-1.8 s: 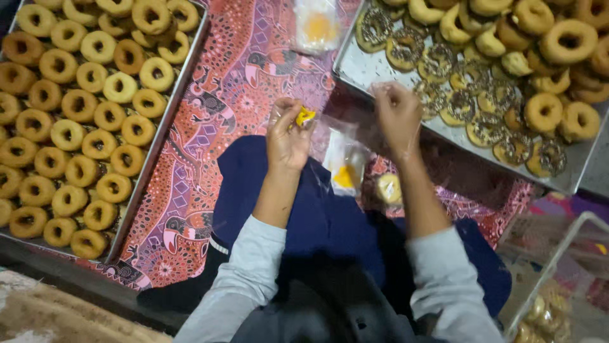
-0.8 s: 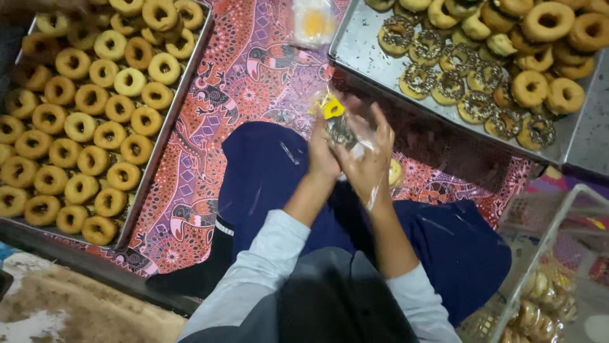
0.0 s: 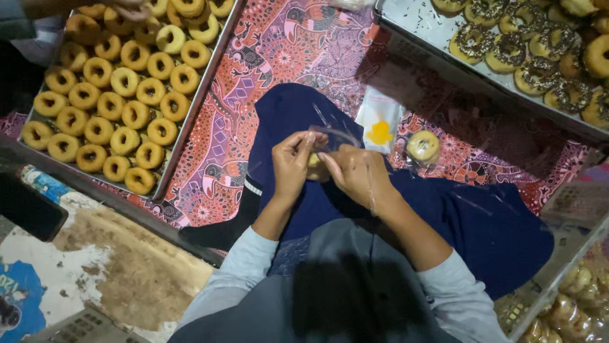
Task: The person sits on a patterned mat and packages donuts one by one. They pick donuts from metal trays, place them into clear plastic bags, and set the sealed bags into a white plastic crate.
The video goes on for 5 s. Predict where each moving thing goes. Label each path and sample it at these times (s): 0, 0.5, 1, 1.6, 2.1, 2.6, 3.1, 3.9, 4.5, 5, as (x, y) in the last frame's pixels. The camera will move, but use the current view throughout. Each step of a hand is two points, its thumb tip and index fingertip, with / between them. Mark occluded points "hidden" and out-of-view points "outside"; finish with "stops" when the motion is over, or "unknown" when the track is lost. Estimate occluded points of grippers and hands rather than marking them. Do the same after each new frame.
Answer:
chocolate sprinkle donut: (319, 167) (320, 150) (316, 159) (368, 145) (435, 147) (426, 132) (434, 127) (427, 129) (608, 242) outside
clear bag with yellow logo: (324, 155) (323, 142) (317, 152) (367, 146) (434, 148) (428, 133) (436, 126) (429, 129) (604, 242) (608, 259)
donut in clear wrapper: (422, 146) (422, 146) (422, 146) (422, 146) (432, 157) (443, 141) (445, 137) (451, 140) outside hidden
left hand: (312, 136)/(321, 136) (307, 129)/(311, 123) (298, 132)/(307, 135) (354, 144)/(351, 146) (425, 154)/(407, 156) (416, 125)/(426, 124) (424, 122)/(433, 114) (415, 119)/(435, 122) (433, 154)/(430, 138) (367, 121)/(371, 112)
right hand: (325, 161)/(328, 160) (366, 117)/(369, 101) (336, 141)/(327, 137) (376, 147)/(383, 138) (443, 145)/(449, 139) (461, 148)/(462, 141) (504, 129)/(514, 124) (483, 154)/(478, 150) (585, 240)/(588, 233) (588, 256)/outside

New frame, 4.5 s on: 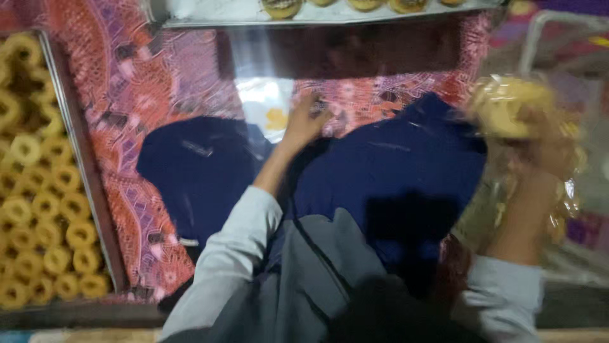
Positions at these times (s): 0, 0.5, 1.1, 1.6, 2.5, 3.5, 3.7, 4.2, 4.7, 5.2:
chocolate sprinkle donut: (509, 107) (527, 113) hidden hidden hidden hidden hidden hidden hidden hidden
clear bag with yellow logo: (509, 107) (527, 113) hidden hidden hidden hidden hidden hidden hidden hidden
chocolate sprinkle donut: outside outside outside outside outside (202, 81) (194, 69) (192, 155) (177, 192) (181, 172)
clear bag with yellow logo: hidden hidden (272, 111) (303, 117) (186, 39) (156, 76) (144, 68) (163, 163) (152, 199) (155, 173)
left hand: (325, 112)/(315, 96) (254, 113)/(251, 103) (259, 102)/(260, 93) (294, 111)/(293, 100) (236, 91)/(202, 74) (151, 78)/(162, 55) (174, 78)/(195, 46) (175, 162)/(176, 152) (172, 168)/(177, 161) (164, 174)/(165, 161)
right hand: (492, 115)/(494, 104) (510, 121)/(549, 100) (545, 98)/(557, 86) (547, 77)/(562, 57) (248, 84)/(237, 53) (212, 96)/(205, 66) (191, 87)/(166, 45) (191, 166)/(193, 151) (166, 176)/(137, 170) (209, 187)/(200, 154)

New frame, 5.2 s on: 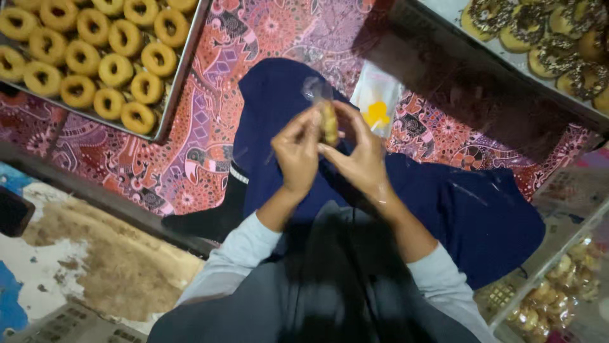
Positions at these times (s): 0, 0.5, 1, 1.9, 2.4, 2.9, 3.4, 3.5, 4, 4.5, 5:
chocolate sprinkle donut: (328, 123) (315, 135) (345, 105) (435, 122) stops
clear bag with yellow logo: (324, 112) (314, 129) (343, 106) (435, 122) stops
chocolate sprinkle donut: outside outside outside outside outside outside (377, 68) (386, 71) (350, 139) (324, 142) (317, 125)
clear bag with yellow logo: hidden hidden hidden (414, 68) (403, 60) (334, 51) (362, 47) (379, 48) (357, 135) (326, 141) (322, 114)
left hand: (313, 116)/(316, 103) (290, 115)/(295, 115) (332, 121)/(329, 122) (387, 69)/(387, 47) (390, 67)/(375, 39) (311, 46)/(330, 41) (325, 41)/(356, 21) (360, 44)/(398, 34) (343, 124)/(346, 116) (313, 118)/(315, 109) (302, 114)/(287, 94)
right hand: (328, 149)/(341, 115) (332, 110)/(324, 111) (358, 114)/(362, 110) (414, 85)/(423, 73) (394, 103)/(394, 83) outside (372, 88)/(391, 52) (374, 80)/(398, 45) (361, 130)/(357, 115) (326, 129)/(320, 106) (330, 135)/(326, 115)

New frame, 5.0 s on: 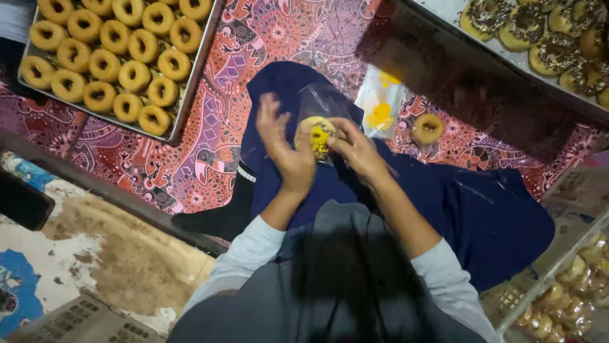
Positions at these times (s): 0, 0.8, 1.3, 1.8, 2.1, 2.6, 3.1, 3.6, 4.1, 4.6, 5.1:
chocolate sprinkle donut: (317, 136) (342, 117) (452, 144) (459, 135) stops
clear bag with yellow logo: (321, 126) (340, 117) (451, 145) (459, 135) stops
clear bag with yellow logo: hidden hidden hidden hidden hidden hidden hidden hidden hidden (383, 115) (407, 96)
clear bag with yellow logo: (388, 79) (388, 79) (403, 87) (406, 119) (395, 116) (390, 125) (383, 128) (387, 119) (385, 123) (389, 156) (392, 136)
left hand: (301, 124)/(287, 107) (326, 128)/(323, 131) (429, 112)/(427, 109) (400, 99)/(399, 101) (379, 91)/(382, 92) (379, 100)/(379, 103) (377, 99)/(380, 96) (381, 96)/(383, 96) (375, 92)/(376, 95) (378, 101)/(383, 94) (400, 80)/(400, 49)
right hand: (331, 146)/(328, 128) (355, 130)/(360, 127) (456, 142)/(474, 136) (426, 105)/(421, 103) (416, 107)/(415, 107) (416, 112)/(410, 109) (405, 121)/(399, 120) (395, 125)/(393, 119) (389, 131)/(387, 124) (400, 148)/(408, 139) (414, 99)/(418, 88)

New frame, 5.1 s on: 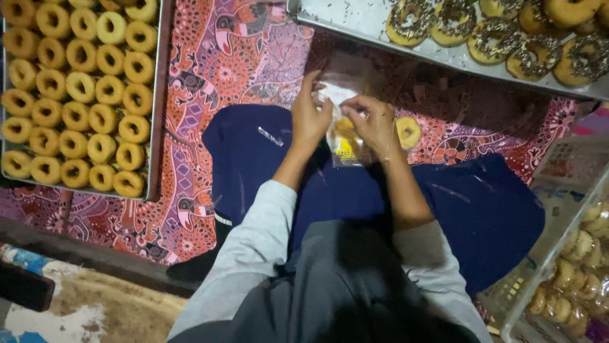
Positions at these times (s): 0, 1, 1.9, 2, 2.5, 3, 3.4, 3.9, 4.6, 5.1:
chocolate sprinkle donut: (409, 22) (405, 27) (316, 121) (323, 129) (323, 111) (291, 162) (268, 199) (265, 203) (264, 204) (274, 182)
clear bag with yellow logo: (341, 110) (292, 75) (292, 85) (295, 93) (309, 89) (299, 131) (275, 179) (273, 183) (271, 189) (281, 165)
left hand: (329, 96)/(318, 68) (265, 65)/(283, 65) (272, 71)/(275, 59) (276, 73)/(277, 68) (298, 85)/(302, 69) (317, 159)/(314, 143) (254, 172)/(262, 168) (259, 170)/(263, 162) (260, 169)/(263, 158) (262, 171)/(263, 157)
right hand: (349, 110)/(351, 98) (407, 55)/(421, 3) (324, 139)/(342, 111) (323, 142)/(338, 118) (330, 133)/(338, 103) (324, 141)/(318, 123) (326, 142)/(326, 127) (279, 173)/(288, 163) (270, 181)/(264, 172) (300, 185)/(296, 150)

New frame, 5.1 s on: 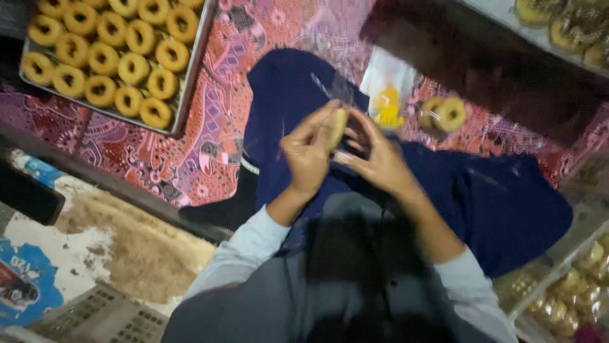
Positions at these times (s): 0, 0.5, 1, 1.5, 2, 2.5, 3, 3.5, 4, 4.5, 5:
chocolate sprinkle donut: (433, 111) (433, 111) (433, 111) (433, 111) (435, 136) (573, 197) outside outside outside outside hidden
clear bag with yellow logo: (433, 111) (433, 111) (433, 111) (433, 111) (435, 136) (573, 197) outside outside outside outside hidden
chocolate sprinkle donut: (450, 113) (450, 113) (450, 113) (450, 113) (445, 137) (570, 188) outside outside outside outside hidden
clear bag with yellow logo: (450, 113) (450, 113) (450, 113) (450, 113) (445, 137) (570, 188) outside outside outside outside hidden
chocolate sprinkle donut: (336, 130) (339, 144) (388, 134) (503, 145) (455, 138) (548, 177) outside outside outside outside hidden
clear bag with yellow logo: (338, 121) (340, 137) (388, 134) (503, 145) (455, 138) (548, 177) outside outside outside outside hidden
clear bag with yellow logo: (386, 112) (386, 112) (386, 112) (386, 112) (386, 112) (386, 112) (386, 112) (386, 112) (386, 112) (386, 112) (432, 136)
left hand: (324, 119)/(326, 106) (315, 125)/(318, 125) (371, 134)/(371, 134) (434, 111)/(436, 108) (426, 124)/(429, 120) (450, 129)/(454, 126) (352, 92)/(346, 74) (383, 100)/(378, 89) (398, 106)/(395, 104) (390, 109)/(387, 106) (424, 119)/(428, 112)
right hand: (348, 147)/(351, 112) (357, 119)/(341, 115) (396, 128)/(399, 120) (513, 144)/(505, 137) (462, 130)/(464, 133) (588, 209)/(566, 183) outside outside outside (511, 259)/(510, 239) outside

